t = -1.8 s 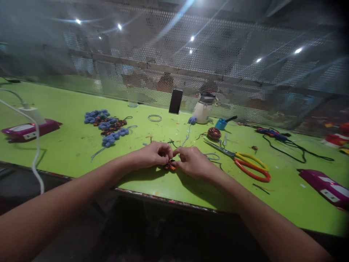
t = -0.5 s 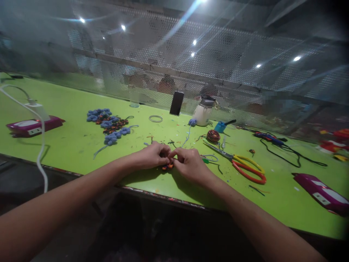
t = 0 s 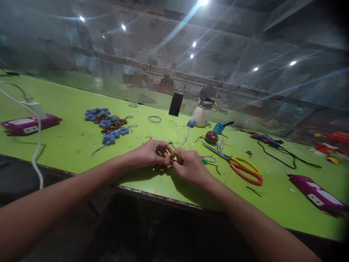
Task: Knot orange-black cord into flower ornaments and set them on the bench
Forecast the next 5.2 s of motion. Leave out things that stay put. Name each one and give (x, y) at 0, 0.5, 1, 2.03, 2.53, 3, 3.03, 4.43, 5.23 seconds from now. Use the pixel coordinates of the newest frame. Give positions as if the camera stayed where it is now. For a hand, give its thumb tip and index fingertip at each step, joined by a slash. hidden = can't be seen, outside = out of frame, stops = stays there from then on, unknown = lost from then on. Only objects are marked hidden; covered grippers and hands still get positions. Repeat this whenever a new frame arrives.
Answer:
left hand: (171, 163)/(173, 157) (171, 166)/(170, 160) (172, 167)/(171, 166) (172, 165)/(171, 167) (174, 163)/(170, 168) (170, 160)/(166, 166) (170, 161)/(166, 166) (167, 168)/(170, 151) (167, 164)/(167, 165)
right hand: (176, 162)/(170, 162) (176, 160)/(177, 161) (175, 156)/(172, 154) (172, 156)/(166, 154) (181, 146)/(179, 148) (174, 165)/(169, 167) (174, 166)/(169, 168) (167, 166)/(163, 171) (170, 163)/(168, 167)

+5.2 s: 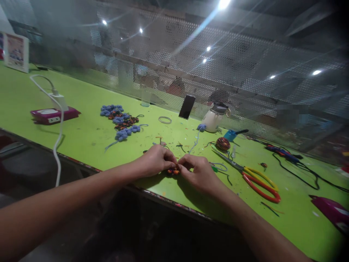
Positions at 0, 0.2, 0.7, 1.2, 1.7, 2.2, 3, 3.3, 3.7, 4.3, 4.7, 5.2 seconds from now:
right hand: (180, 166)/(178, 170) (181, 166)/(178, 169) (183, 163)/(180, 160) (181, 165)/(175, 167) (183, 161)/(180, 164) (182, 165)/(175, 165) (183, 162)/(183, 166) (184, 159)/(185, 162) (184, 161)/(187, 164) (185, 169)/(185, 160) (180, 175)/(175, 166) (185, 167)/(189, 170)

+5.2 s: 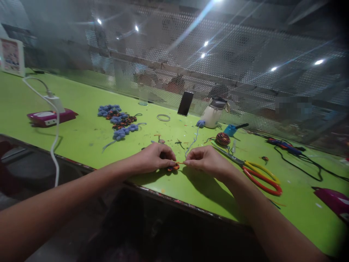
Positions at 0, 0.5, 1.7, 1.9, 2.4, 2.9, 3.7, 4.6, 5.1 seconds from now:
orange-black cord flower ornament: (173, 167) (171, 167) (179, 156) (168, 156) (169, 155) (164, 158) (182, 158) (185, 165) (184, 166)
left hand: (176, 165)/(176, 163) (168, 166)/(175, 164) (175, 156)/(177, 150) (157, 117)/(165, 124) (157, 154)/(160, 150) (151, 150)/(149, 148) (183, 161)/(180, 160) (186, 167)/(181, 167) (185, 171)/(181, 169)
right hand: (184, 163)/(188, 166) (188, 164)/(188, 167) (181, 160)/(182, 167) (185, 157)/(187, 165) (189, 155)/(189, 163) (186, 159)/(193, 172) (189, 165)/(199, 172) (192, 157)/(195, 163) (192, 157)/(197, 162)

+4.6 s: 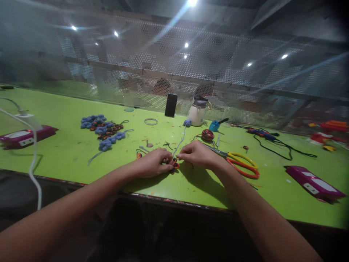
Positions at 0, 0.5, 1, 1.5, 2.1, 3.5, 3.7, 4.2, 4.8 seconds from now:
orange-black cord flower ornament: (172, 165) (171, 166) (167, 165) (157, 162) (165, 161) (169, 165) stops
right hand: (178, 156)/(182, 162) (178, 157)/(183, 161) (170, 159)/(169, 166) (171, 164)/(165, 157) (166, 165)/(164, 160) (174, 163)/(172, 164) (174, 163)/(173, 164) (173, 162)/(172, 162) (172, 158)/(171, 163)

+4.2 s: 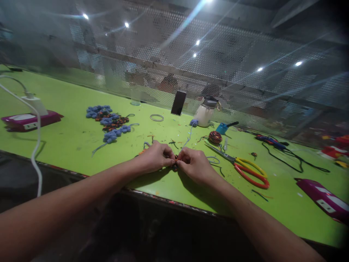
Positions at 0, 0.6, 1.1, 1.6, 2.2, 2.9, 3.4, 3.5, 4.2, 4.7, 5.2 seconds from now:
orange-black cord flower ornament: (174, 165) (175, 164) (176, 161) (176, 162) (177, 158) (173, 163) (175, 165) (175, 170) (173, 167) (177, 159) (168, 158)
left hand: (175, 162)/(174, 162) (174, 157)/(174, 160) (176, 155)/(173, 160) (176, 156)/(174, 162) (176, 157)/(180, 157) (170, 157)/(175, 159) (173, 165)/(182, 161) (172, 162)/(183, 158) (173, 164)/(175, 161) (179, 161)/(180, 156) (173, 151)/(177, 146)
right hand: (180, 162)/(179, 162) (179, 158)/(177, 163) (178, 159)/(178, 162) (179, 158)/(179, 160) (186, 152)/(188, 153) (192, 183)/(194, 180) (184, 159)/(189, 164) (181, 158)/(184, 161) (178, 160)/(178, 157) (182, 159)/(183, 155) (187, 153)/(185, 148)

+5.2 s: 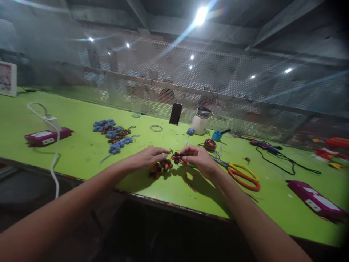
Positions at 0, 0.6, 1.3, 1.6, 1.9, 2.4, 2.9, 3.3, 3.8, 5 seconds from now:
orange-black cord flower ornament: (166, 164) (172, 159) (161, 172) (165, 171) (162, 188) (156, 206) (159, 179) (161, 168) (168, 175) (157, 211)
left hand: (170, 158)/(174, 154) (162, 154)/(163, 156) (170, 156)/(171, 153) (178, 158)/(175, 170) (182, 178)/(183, 191) (173, 190)/(188, 214) (177, 183)/(174, 181) (159, 174)/(160, 181) (165, 182)/(166, 180) (163, 205)/(170, 201)
right hand: (182, 160)/(181, 155) (185, 151)/(186, 148) (172, 197)/(165, 197) (179, 162)/(177, 140) (183, 168)/(170, 161) (193, 151)/(189, 145) (201, 159)/(190, 147) (210, 169)/(207, 160) (177, 181)/(175, 187) (195, 180)/(189, 184)

